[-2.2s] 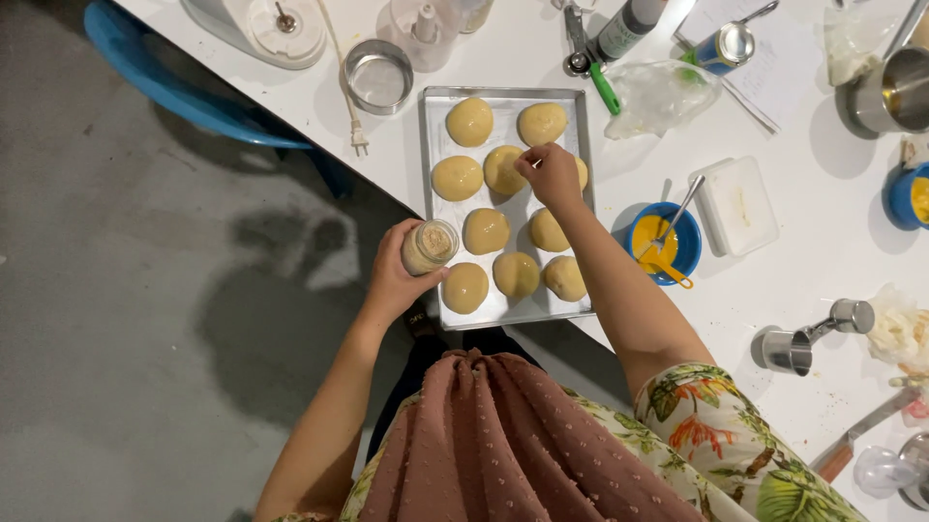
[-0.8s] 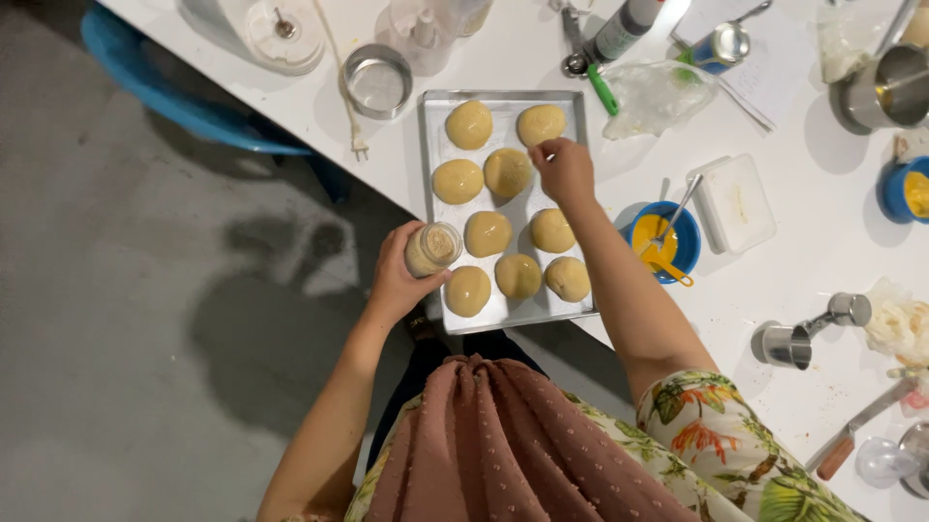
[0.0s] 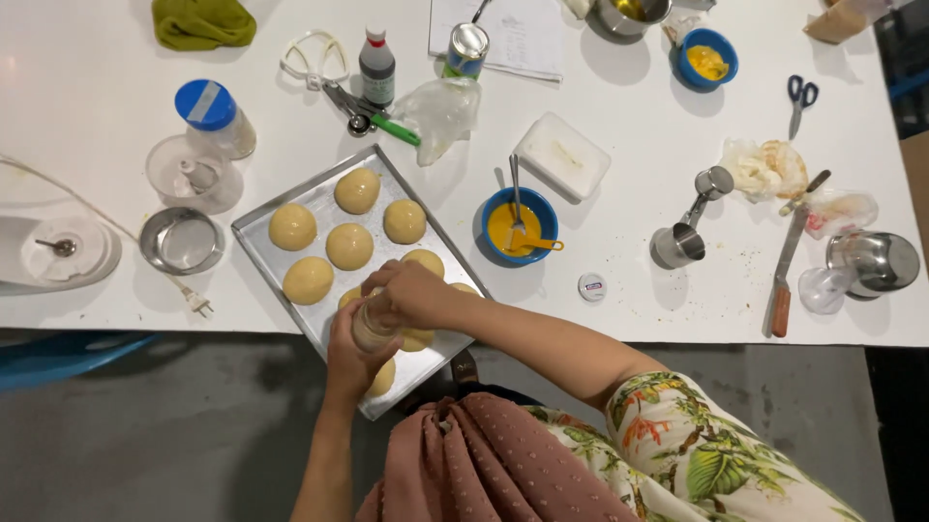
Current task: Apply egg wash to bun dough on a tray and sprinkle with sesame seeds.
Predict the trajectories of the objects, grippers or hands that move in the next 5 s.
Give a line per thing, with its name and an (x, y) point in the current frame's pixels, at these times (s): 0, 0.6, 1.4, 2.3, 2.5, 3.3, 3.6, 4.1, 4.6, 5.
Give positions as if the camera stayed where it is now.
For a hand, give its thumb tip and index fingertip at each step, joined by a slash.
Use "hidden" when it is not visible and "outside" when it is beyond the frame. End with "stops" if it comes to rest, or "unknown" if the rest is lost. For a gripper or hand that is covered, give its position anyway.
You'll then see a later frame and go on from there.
small glass jar of sesame seeds: (374, 325) (369, 323) (374, 338) (398, 333) (405, 329) (384, 323) (365, 335) (355, 332) (351, 332) (347, 335)
left hand: (400, 341)/(365, 301) (398, 332)/(354, 307) (402, 344)/(356, 323) (424, 342)/(381, 309) (434, 339)/(395, 305) (411, 338)/(362, 312) (394, 345)/(351, 319) (383, 346)/(343, 316) (378, 349)/(337, 317) (374, 350)/(333, 317)
right hand: (388, 321)/(380, 316) (432, 207)/(430, 203) (398, 187)/(401, 184) (418, 325)/(408, 325) (424, 321)/(422, 320) (439, 238)/(435, 233) (442, 239)/(443, 236) (441, 230)/(445, 229) (441, 230)/(447, 231) (451, 231)/(459, 234)

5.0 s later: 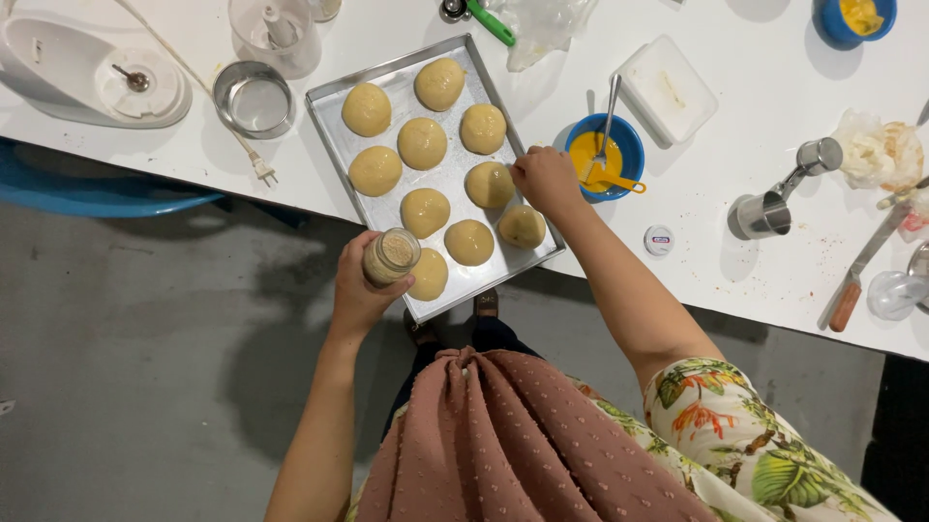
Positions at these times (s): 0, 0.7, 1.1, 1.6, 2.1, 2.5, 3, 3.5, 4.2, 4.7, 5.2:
small glass jar of sesame seeds: (390, 257) (393, 255) (407, 264) (403, 263) (351, 264) (351, 264) (350, 263) (353, 264) (388, 283) (395, 274) (379, 276)
left hand: (414, 278)/(379, 235) (411, 281)/(382, 237) (423, 290)/(405, 237) (421, 288)/(394, 237) (374, 285)/(340, 246) (373, 285)/(340, 246) (373, 285)/(341, 245) (374, 286)/(341, 245) (404, 307)/(383, 257) (408, 305)/(385, 255) (395, 300)/(367, 254)
right hand: (514, 171)/(520, 176) (493, 176)/(504, 176) (421, 268)/(421, 263) (424, 257)/(418, 248) (427, 213)/(427, 207) (424, 192)/(426, 189) (435, 188)/(437, 188) (425, 192)/(426, 189) (407, 292)/(405, 289) (461, 257)/(454, 248) (470, 222)/(477, 217)

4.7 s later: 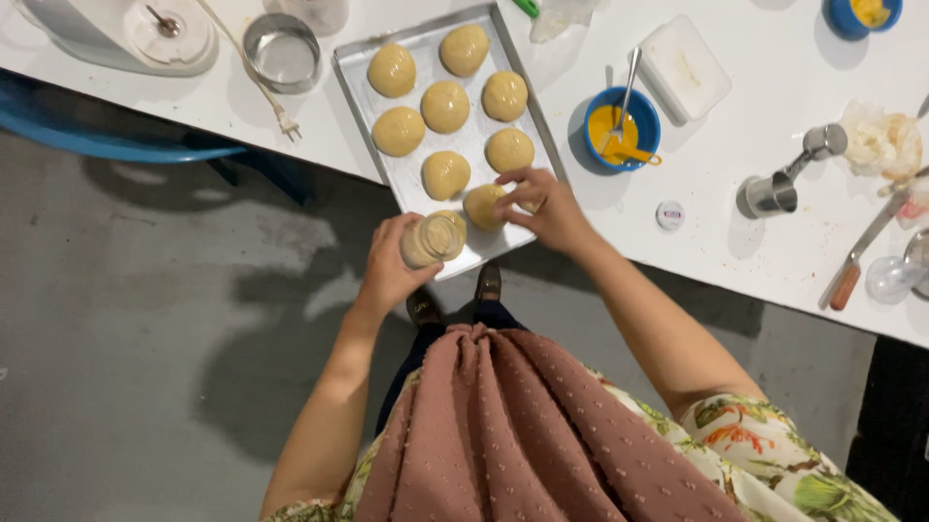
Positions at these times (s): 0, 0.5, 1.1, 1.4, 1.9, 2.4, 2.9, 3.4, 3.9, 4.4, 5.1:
small glass jar of sesame seeds: (431, 241) (416, 241) (417, 240) (432, 236) (455, 236) (442, 232) (470, 238) (480, 234) (493, 247) (468, 275) (430, 284)
left hand: (442, 272)/(423, 221) (430, 265)/(406, 218) (430, 265)/(407, 218) (440, 258)/(416, 212) (465, 266)/(450, 212) (460, 259)/(429, 212) (490, 260)/(458, 219) (495, 258)/(466, 217) (514, 267)/(487, 221) (496, 289)/(457, 259) (455, 297)/(412, 270)
right hand: (499, 224)/(493, 215) (506, 194)/(513, 189) (509, 187)/(512, 183) (485, 208)/(490, 202) (475, 239)/(469, 231) (548, 177)/(548, 172) (550, 162)/(549, 159) (540, 172)/(537, 165) (514, 247)/(508, 242) (445, 211)/(441, 204) (409, 192)/(409, 189)

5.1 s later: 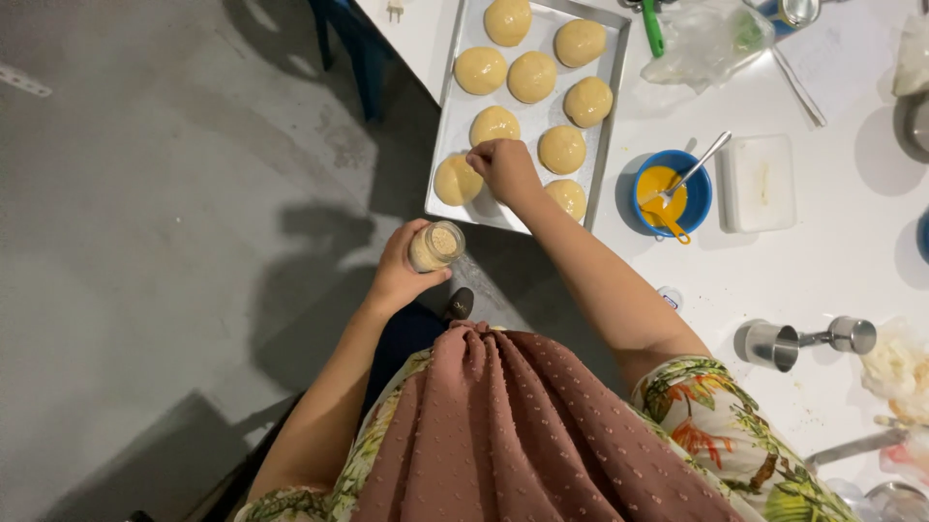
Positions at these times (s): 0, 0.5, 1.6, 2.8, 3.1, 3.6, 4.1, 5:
small glass jar of sesame seeds: (436, 246) (418, 223) (396, 209) (413, 204) (415, 206) (470, 260) (498, 246) (504, 242)
left hand: (449, 272)/(429, 225) (426, 250)/(414, 199) (397, 236)/(394, 184) (412, 233)/(417, 180) (415, 236)/(420, 183) (461, 283)/(481, 234) (504, 276)/(497, 221) (513, 270)/(498, 219)
right hand: (471, 160)/(473, 157) (456, 177)/(459, 176) (465, 182)/(468, 180) (592, 206)/(594, 206) (596, 206)/(597, 203) (477, 272)/(477, 262) (562, 193)/(561, 187) (606, 140)/(609, 140)

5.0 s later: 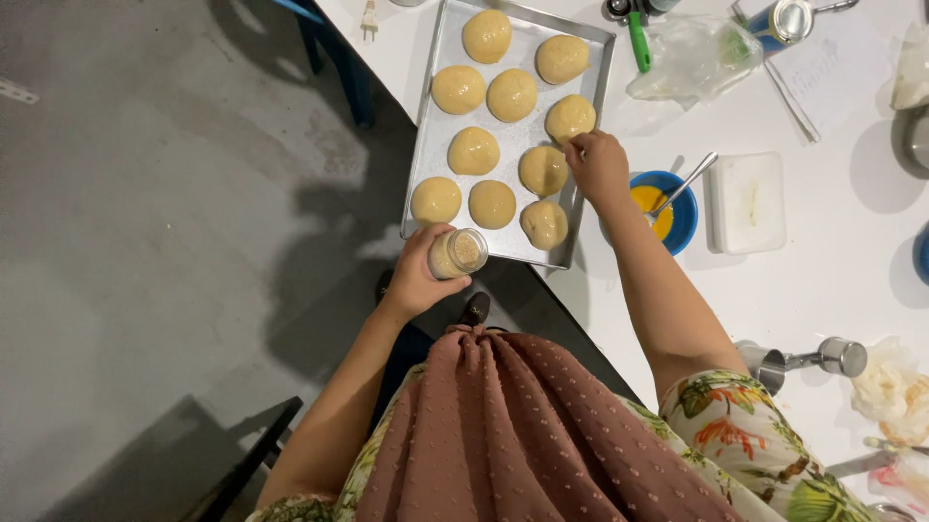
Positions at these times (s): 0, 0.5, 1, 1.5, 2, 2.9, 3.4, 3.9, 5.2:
small glass jar of sesame seeds: (457, 254) (465, 253) (476, 276) (434, 262) (414, 259) (411, 263) (440, 275) (455, 269) (446, 259)
left hand: (467, 282)/(451, 231) (470, 281)/(457, 227) (475, 307)/(474, 249) (439, 290)/(428, 239) (421, 287)/(406, 236) (418, 291)/(403, 241) (446, 303)/(444, 248) (457, 295)/(452, 242) (452, 284)/(441, 233)
right hand: (566, 148)/(570, 149) (544, 208)/(542, 201) (488, 284)/(480, 270) (499, 199)/(500, 193) (480, 174)/(484, 168) (431, 206)/(435, 192) (456, 286)/(450, 279) (550, 223)/(554, 218) (609, 113)/(613, 112)

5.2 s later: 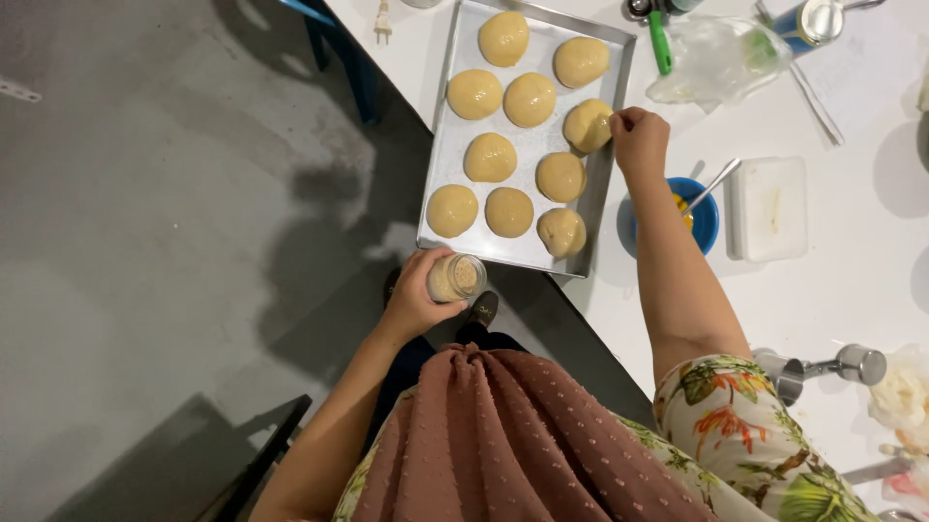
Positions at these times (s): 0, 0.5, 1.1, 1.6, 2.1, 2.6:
small glass jar of sesame seeds: (456, 278) (458, 269) (473, 260) (555, 328) (627, 331) (626, 315)
metal baking tray of glazed buns: (525, 136) (525, 136) (525, 136) (525, 136) (525, 136) (497, 181)
left hand: (463, 304)/(449, 252) (464, 295)/(450, 243) (474, 291)/(472, 234) (459, 289)/(470, 228) (403, 187)/(423, 188) (402, 203)/(414, 199)
right hand: (611, 119)/(615, 118) (623, 98)/(626, 104) (516, 254)/(515, 214) (545, 350)/(576, 312) (622, 335)/(650, 316) (627, 306)/(671, 285)

